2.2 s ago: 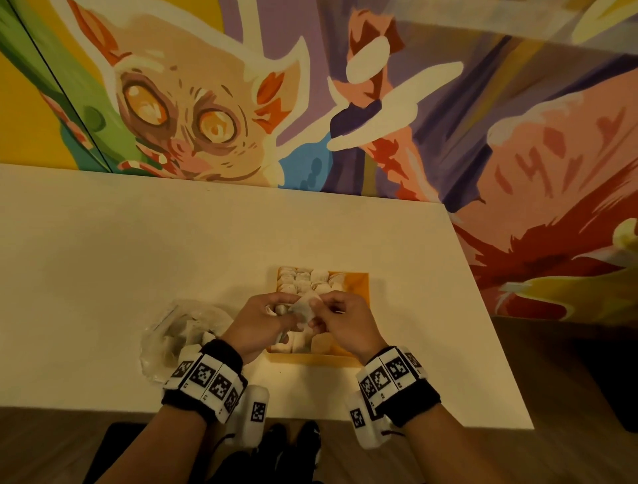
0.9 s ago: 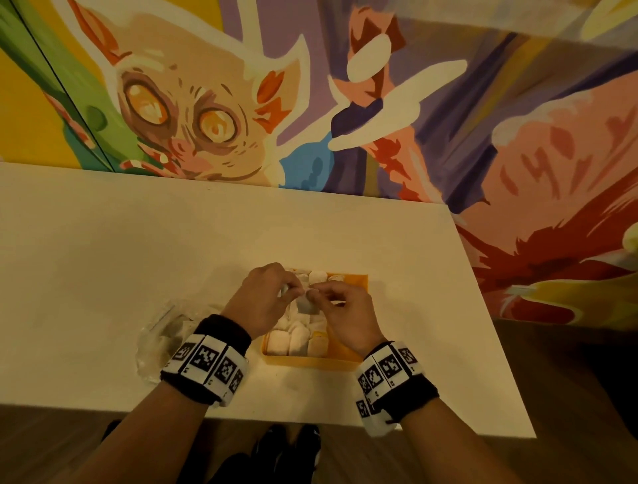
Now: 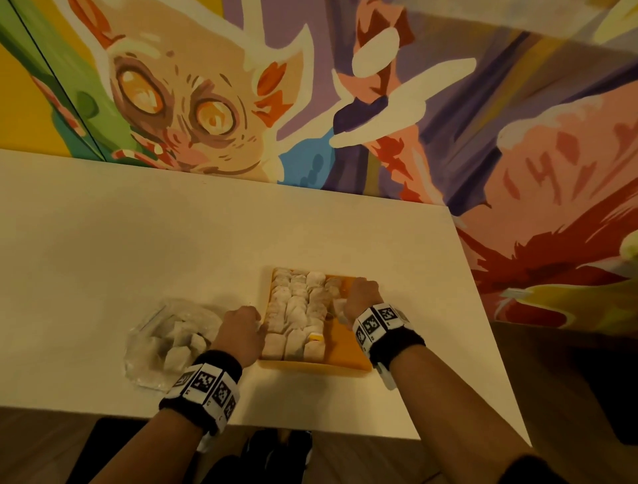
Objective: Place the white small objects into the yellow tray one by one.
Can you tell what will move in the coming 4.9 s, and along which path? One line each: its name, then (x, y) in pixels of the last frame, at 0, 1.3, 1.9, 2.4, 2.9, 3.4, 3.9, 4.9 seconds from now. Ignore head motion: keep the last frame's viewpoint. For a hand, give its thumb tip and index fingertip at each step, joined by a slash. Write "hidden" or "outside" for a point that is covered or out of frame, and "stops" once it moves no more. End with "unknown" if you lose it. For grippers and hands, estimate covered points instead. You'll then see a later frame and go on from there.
small white tea bag: hidden hidden (274, 310) (285, 302) (292, 291) (285, 303) (302, 303) hidden
left hand: (264, 319)/(258, 315) (262, 321)/(261, 319) (292, 327)/(288, 295) (288, 311)/(286, 306) (272, 286)/(276, 296) (284, 286)/(287, 288) (280, 283)/(281, 289) (262, 321)/(255, 327)
right hand: (350, 302)/(354, 291) (336, 303)/(334, 309) (279, 301)/(278, 304) (295, 298)/(296, 298) (297, 305)/(312, 299) (293, 298)/(293, 294) (307, 291)/(308, 294) (341, 297)/(346, 284)

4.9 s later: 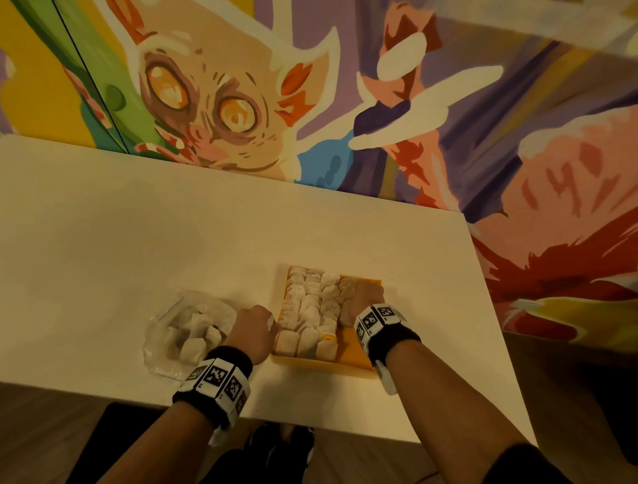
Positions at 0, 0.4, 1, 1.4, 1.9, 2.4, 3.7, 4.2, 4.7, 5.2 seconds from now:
small white tea bag: hidden hidden hidden (283, 313) (291, 314) (312, 296) (352, 302) hidden hidden hidden
left hand: (277, 317)/(269, 323) (276, 318)/(269, 326) (275, 319)/(270, 323) (300, 312)/(302, 315) (309, 325)/(307, 328) (307, 284)/(310, 288) (287, 306)/(279, 308) (276, 323)/(271, 322) stops
right hand: (355, 298)/(360, 285) (344, 308)/(350, 301) (345, 303)/(350, 295) (332, 287)/(327, 282) (298, 302)/(300, 302) (316, 293)/(323, 295) (358, 306)/(367, 306) (344, 316)/(351, 306) (346, 310)/(350, 300) (352, 328)/(345, 298)

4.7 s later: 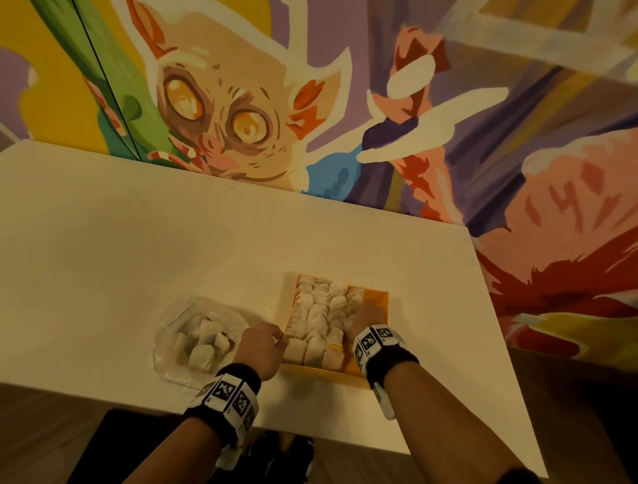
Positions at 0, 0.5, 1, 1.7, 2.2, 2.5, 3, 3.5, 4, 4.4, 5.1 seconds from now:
small white tea bag: hidden hidden hidden hidden (314, 356) (321, 352) (316, 352) (323, 349) (324, 338) (326, 323) (355, 331)
left hand: (285, 333)/(279, 331) (284, 334)/(281, 334) (295, 329)/(288, 310) (316, 389)/(321, 309) (317, 357)/(325, 349) (315, 344)/(321, 339) (316, 324)/(320, 328) (330, 333)/(334, 318) (326, 315)/(334, 320) (318, 307)/(326, 313) (287, 340)/(282, 324)
right hand: (352, 320)/(356, 311) (359, 338)/(351, 308) (350, 312)/(351, 319) (300, 336)/(296, 350) (325, 336)/(324, 340) (327, 334)/(328, 331) (325, 337)/(326, 333) (325, 338)/(330, 335) (318, 334)/(330, 349) (312, 330)/(322, 320) (363, 317)/(369, 308)

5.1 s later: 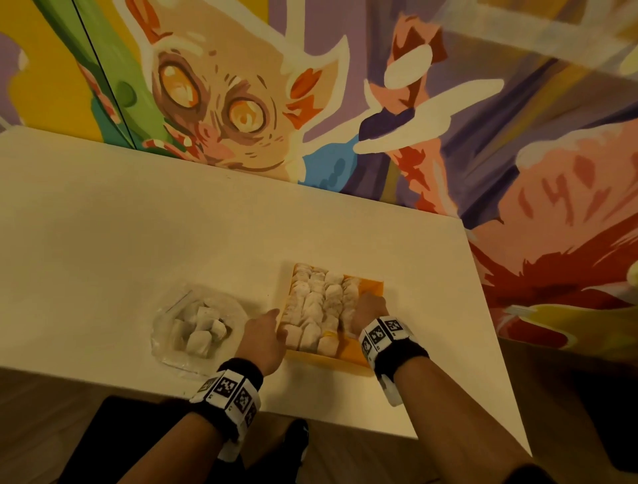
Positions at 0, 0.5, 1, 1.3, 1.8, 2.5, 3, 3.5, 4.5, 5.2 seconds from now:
bunch of white tea bags: hidden hidden hidden hidden hidden (222, 331) (204, 317) (186, 316) (206, 329) hidden
left hand: (283, 326)/(278, 311) (274, 329)/(280, 323) (276, 321)/(273, 311) (204, 315)/(202, 303) (233, 339)/(198, 300) (216, 340)/(220, 324) (197, 323)/(214, 313) (183, 282)/(195, 306) (211, 295)/(230, 298) (287, 292)/(287, 295)
right hand: (358, 305)/(364, 296) (346, 307)/(360, 287) (346, 313)/(346, 305) (279, 315)/(279, 314) (227, 355)/(228, 362) (228, 370)/(234, 333) (226, 363)/(232, 333) (212, 334)/(222, 314) (210, 319)/(203, 313) (300, 294)/(293, 294)

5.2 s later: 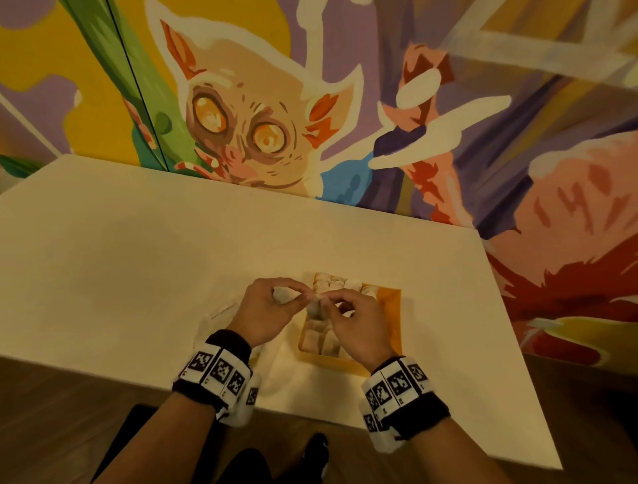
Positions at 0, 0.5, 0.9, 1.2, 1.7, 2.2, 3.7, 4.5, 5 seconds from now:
small white tea bag: (316, 308) (327, 315) (334, 308) (357, 310) (366, 333) (363, 332) hidden hidden hidden
small white tea bag: hidden hidden hidden hidden hidden hidden (343, 313) (340, 312) (358, 307)
left hand: (311, 296)/(312, 298) (326, 304)/(327, 302) (331, 302)/(334, 300) (327, 304)/(323, 307) (309, 336)/(294, 330) (306, 335)/(297, 329) (327, 303)/(326, 311) (349, 296)/(345, 298) (338, 300)/(334, 304)
right hand: (324, 297)/(317, 298) (337, 304)/(334, 303) (333, 306)/(332, 307) (366, 314)/(366, 319) (368, 332)/(375, 315) (361, 328)/(369, 317) (355, 314)/(361, 309) (351, 305)/(344, 307) (359, 313)/(369, 321)

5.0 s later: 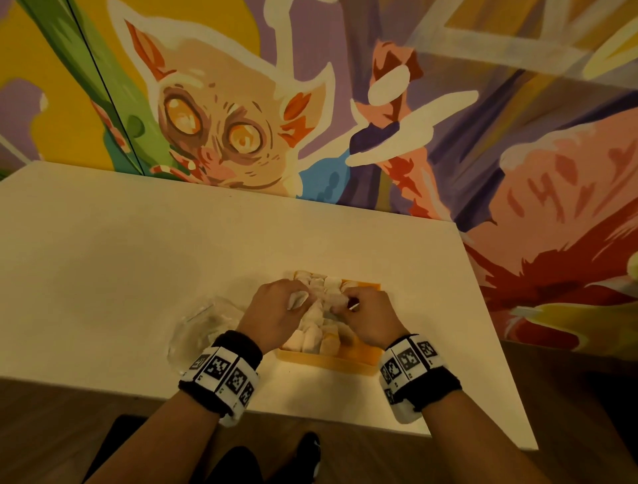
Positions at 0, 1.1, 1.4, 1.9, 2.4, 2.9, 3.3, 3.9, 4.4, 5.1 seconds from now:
small white tea bag: (334, 302) (346, 329) (346, 329) hidden hidden hidden hidden hidden hidden hidden
small white tea bag: hidden hidden (283, 332) (294, 329) (320, 306) (325, 305) (339, 310) hidden hidden hidden
left hand: (313, 296)/(309, 301) (289, 333)/(276, 328) (293, 328)/(285, 320) (303, 338)/(301, 314) (316, 320)/(312, 304) (322, 292)/(321, 294) (312, 294)/(308, 297) (285, 330)/(275, 328) (285, 331)/(277, 326) (273, 288)/(293, 313)
right hand: (336, 308)/(345, 316) (351, 332)/(349, 307) (346, 325)/(355, 302) (296, 334)/(301, 335) (328, 301)/(324, 298) (323, 301)/(325, 298) (338, 315)/(340, 319) (349, 331)/(355, 323) (351, 326)/(354, 316) (285, 312)/(291, 306)

